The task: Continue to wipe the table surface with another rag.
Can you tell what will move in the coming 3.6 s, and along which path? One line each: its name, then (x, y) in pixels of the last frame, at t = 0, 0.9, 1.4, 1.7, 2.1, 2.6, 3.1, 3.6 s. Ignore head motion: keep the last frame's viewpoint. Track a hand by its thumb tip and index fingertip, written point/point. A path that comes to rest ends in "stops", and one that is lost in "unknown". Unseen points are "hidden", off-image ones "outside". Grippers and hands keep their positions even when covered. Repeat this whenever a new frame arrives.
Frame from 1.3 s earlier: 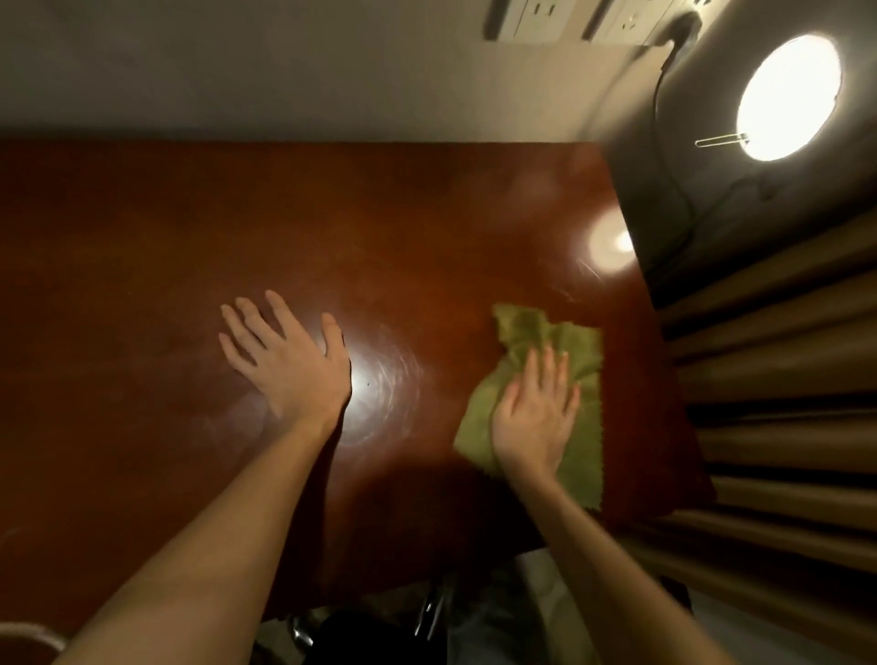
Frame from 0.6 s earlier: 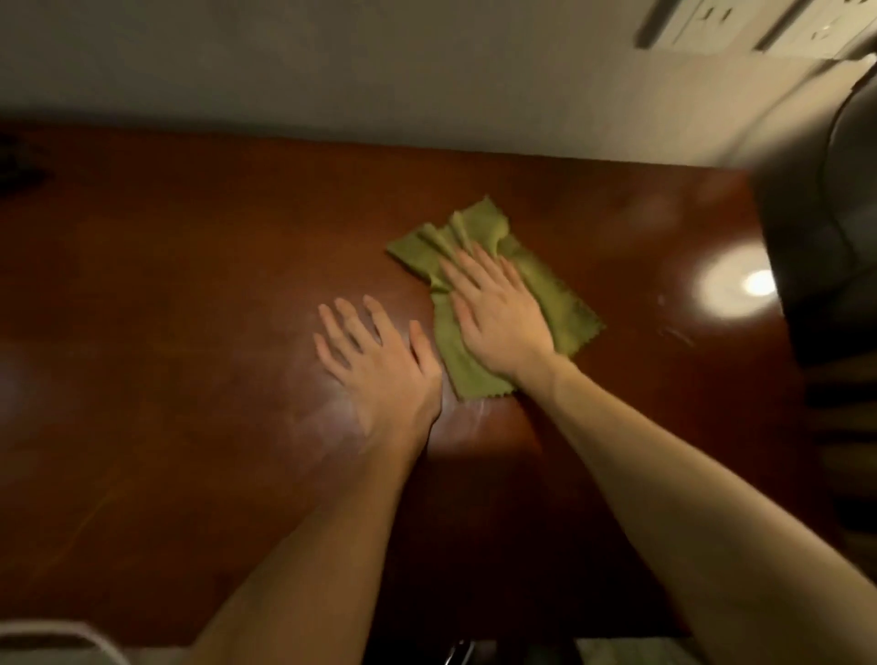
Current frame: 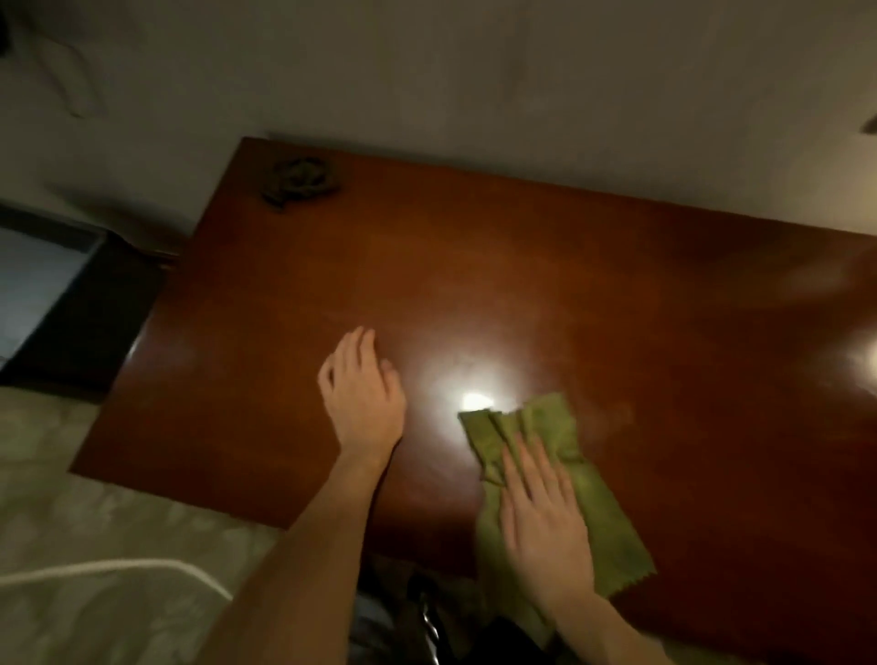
green rag: (545, 502) (363, 395) (335, 317) (350, 303) (219, 298) (46, 347) outside (177, 263)
left hand: (381, 363)/(366, 335) (238, 362)/(223, 329) (235, 359)/(227, 330) (239, 356)/(233, 332) (162, 294)/(162, 289) (32, 340)/(50, 331) outside (169, 227)/(205, 193)
right hand: (505, 497)/(505, 451) (333, 383)/(352, 352) (322, 320)/(315, 280) (342, 326)/(330, 274) (209, 322)/(189, 282) (44, 343)/(23, 314) (8, 313)/(4, 300) (198, 202)/(205, 227)

